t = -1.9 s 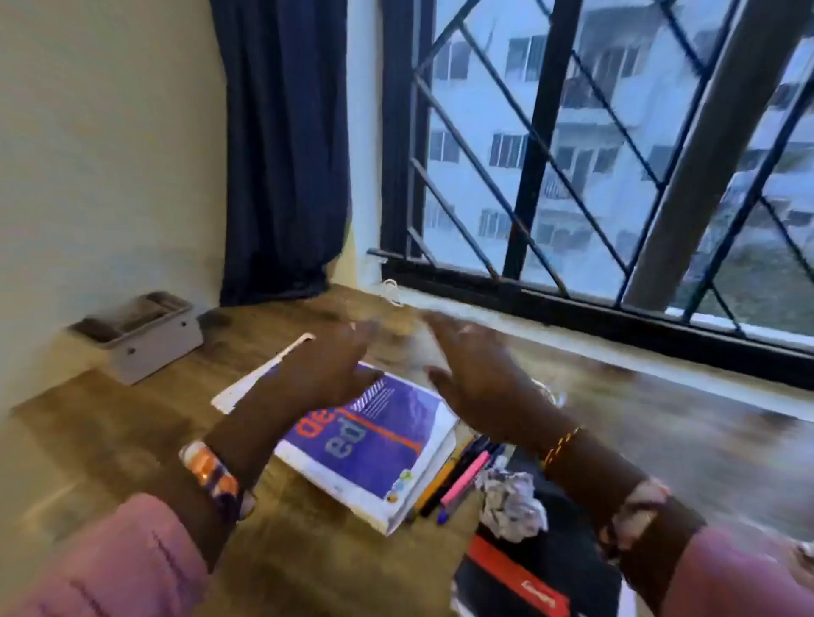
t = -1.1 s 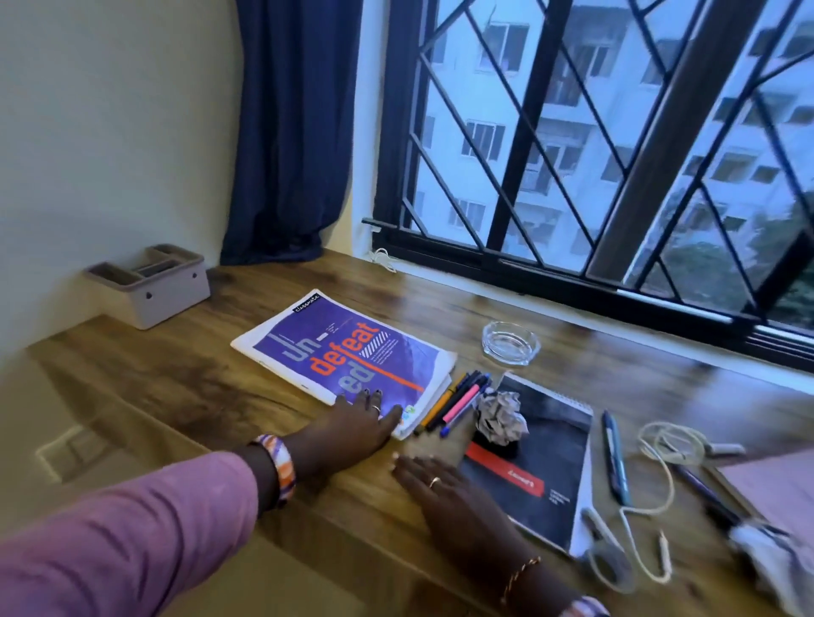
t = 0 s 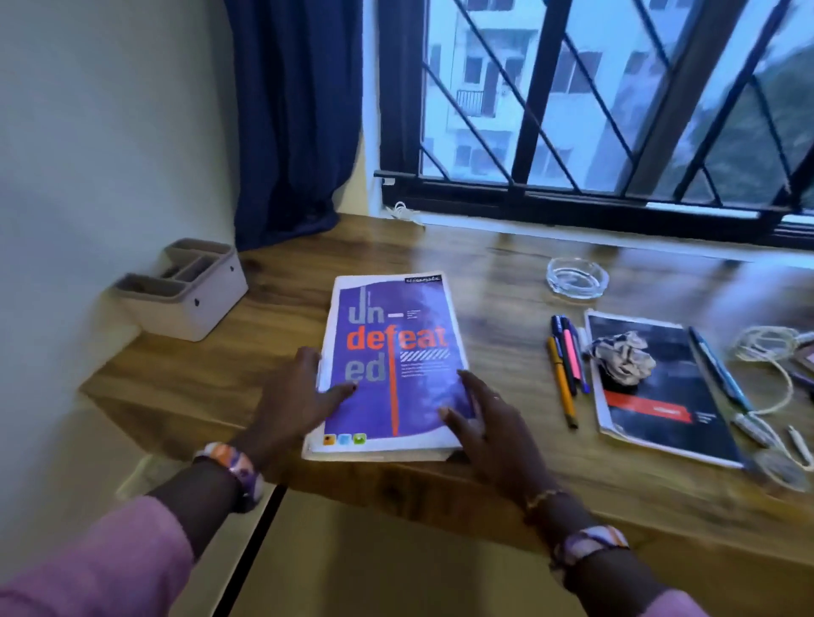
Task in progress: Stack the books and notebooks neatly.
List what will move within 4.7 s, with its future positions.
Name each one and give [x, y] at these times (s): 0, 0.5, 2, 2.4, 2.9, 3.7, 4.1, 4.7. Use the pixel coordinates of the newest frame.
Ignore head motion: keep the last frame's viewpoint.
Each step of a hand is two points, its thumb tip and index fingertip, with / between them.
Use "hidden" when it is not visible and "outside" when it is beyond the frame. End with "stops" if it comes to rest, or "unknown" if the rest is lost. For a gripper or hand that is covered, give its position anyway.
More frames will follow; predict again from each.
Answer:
purple paperback book: [388, 356] [396, 346] hidden hidden hidden [400, 427] stops
pink record book: outside outside outside outside outside [513, 332] [422, 340] [420, 343]
left hand: [354, 378]/[325, 366] [341, 365]/[347, 354] outside outside outside [432, 300]/[428, 308] [363, 313]/[359, 319] [380, 334]/[371, 314]
right hand: [440, 409]/[456, 365] [412, 429]/[445, 382] outside outside outside [648, 368]/[630, 339] [494, 359]/[486, 343] [470, 379]/[474, 350]

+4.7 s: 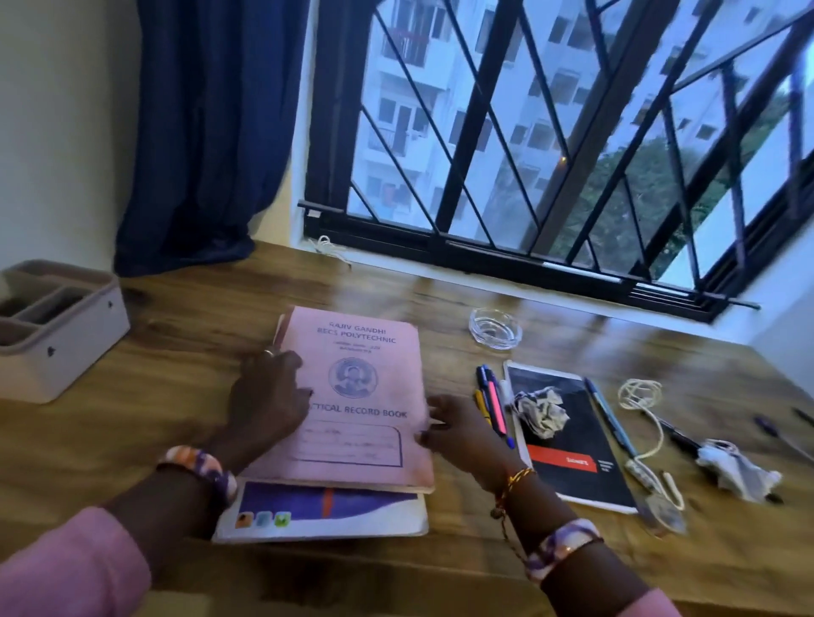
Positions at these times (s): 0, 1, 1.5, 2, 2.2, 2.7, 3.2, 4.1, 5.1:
black spiral notepad with red stripe: [566, 435] [566, 435] [545, 424] [528, 416] [585, 454] [574, 449] [614, 400] [349, 372] [320, 374]
left hand: [307, 391]/[297, 366] [574, 478]/[548, 465] unknown
right hand: [410, 444]/[411, 408] [670, 591]/[636, 534] unknown

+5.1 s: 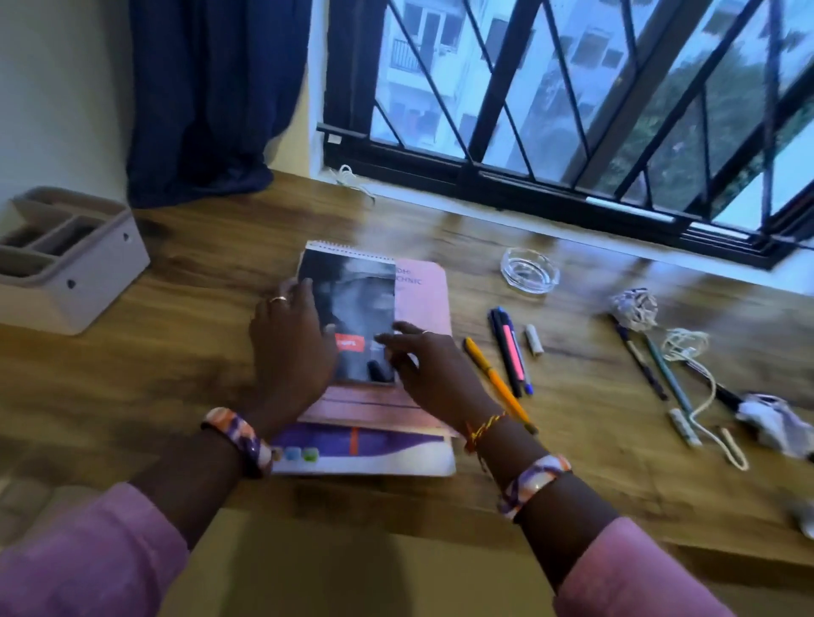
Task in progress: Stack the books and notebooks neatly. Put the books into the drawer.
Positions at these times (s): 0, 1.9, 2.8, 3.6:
left hand: [323, 325]/[303, 284] outside outside outside
right hand: [391, 351]/[372, 337] outside outside outside

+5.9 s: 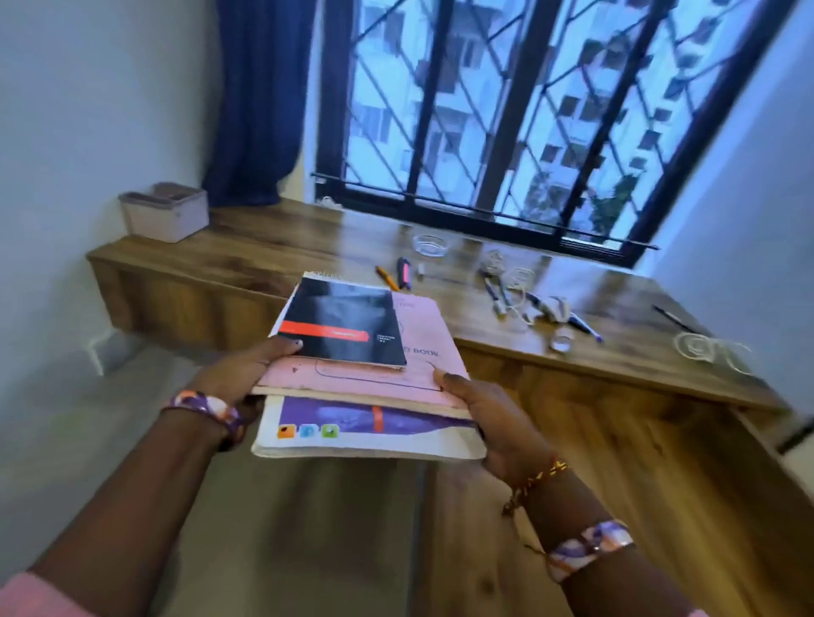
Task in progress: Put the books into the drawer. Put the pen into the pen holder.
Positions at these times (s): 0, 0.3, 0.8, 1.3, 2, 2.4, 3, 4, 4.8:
purple paperback book: [371, 426] [586, 531] [575, 590] outside [646, 483] [646, 483] hidden hidden hidden
pink record book: [413, 356] [619, 450] [604, 498] [597, 510] [716, 585] [716, 585] [716, 585] hidden hidden
black spiral notepad with red stripe: [343, 321] [549, 414] [559, 465] [552, 536] [650, 597] [650, 597] [650, 597] hidden hidden
wooden desk drawer: [610, 496] [610, 496] [610, 496] [610, 496] [660, 548] [647, 522] [593, 437] [544, 401] [540, 400]
left hand: [285, 347]/[289, 362] [493, 433]/[498, 448] [504, 485]/[479, 486] [470, 589]/[450, 564] outside outside [578, 455]/[558, 388] [538, 384]/[522, 357] [505, 605]/[503, 600]
right hand: [428, 381]/[422, 395] [649, 484]/[634, 497] [599, 554]/[610, 565] [573, 596]/[565, 564] outside outside [599, 481]/[601, 415] [583, 388]/[596, 369] outside/[526, 604]

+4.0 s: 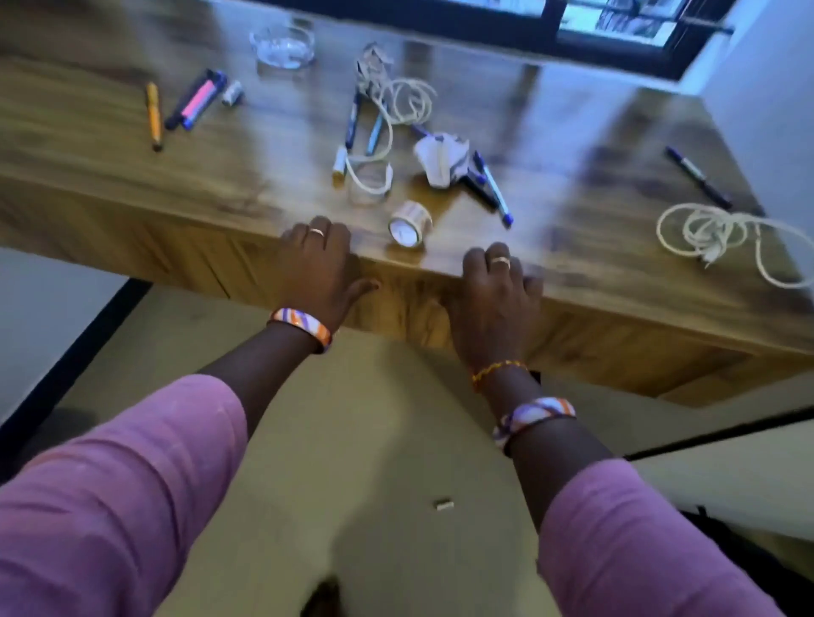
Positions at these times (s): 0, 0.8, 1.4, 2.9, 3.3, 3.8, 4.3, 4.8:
small white battery: [443, 504] [443, 504] [393, 505] [292, 86] stops
white and blue ballpoint pen: [493, 190] [493, 190] [493, 190] [493, 190] [493, 190] [493, 190] [507, 173] [521, 155]
dark blue ballpoint pen: [422, 133] [422, 133] [422, 133] [422, 133] [422, 133] [422, 133] [449, 152] [453, 111]
small tape roll: [410, 225] [410, 225] [410, 225] [410, 225] [410, 225] [420, 210] [429, 196] [408, 203]
left hand: [369, 297]/[337, 254] [393, 506]/[396, 499] [387, 506]/[398, 486] [231, 119]/[236, 95] [254, 104]/[274, 77] [321, 136]/[353, 132] [437, 135]/[444, 137] [446, 122]/[447, 121]
right hand: [446, 305]/[466, 276] [445, 519]/[438, 493] [389, 514]/[390, 504] [264, 106]/[282, 84] [261, 90]/[287, 72] [350, 174]/[402, 148] [461, 169]/[504, 171] [502, 192]/[501, 196]

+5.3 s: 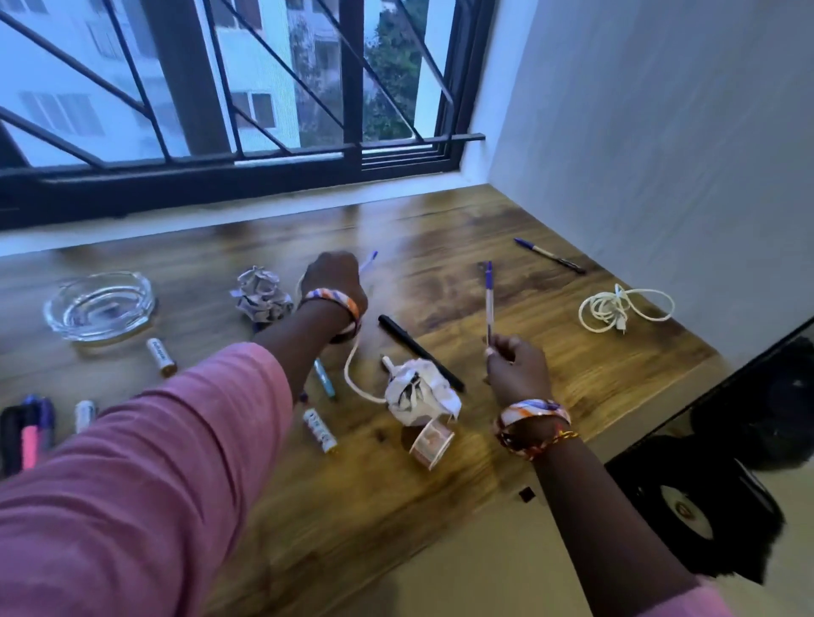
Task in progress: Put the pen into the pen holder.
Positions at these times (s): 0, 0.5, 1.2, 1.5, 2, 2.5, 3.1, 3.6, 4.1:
white and blue ballpoint pen: [490, 305] [418, 528] [418, 584] [493, 565] outside hidden hidden hidden hidden
dark blue ballpoint pen: [362, 266] [332, 489] [441, 477] [450, 524] outside hidden hidden hidden hidden
coiled white cable: [303, 293] [278, 377] [297, 363] stops
left hand: [348, 288]/[343, 274] [227, 391]/[234, 372] [378, 532]/[388, 472] [382, 517]/[391, 499] outside unknown
right hand: [487, 350]/[482, 342] [390, 480]/[394, 459] [378, 525]/[363, 499] [432, 512]/[404, 535] outside unknown

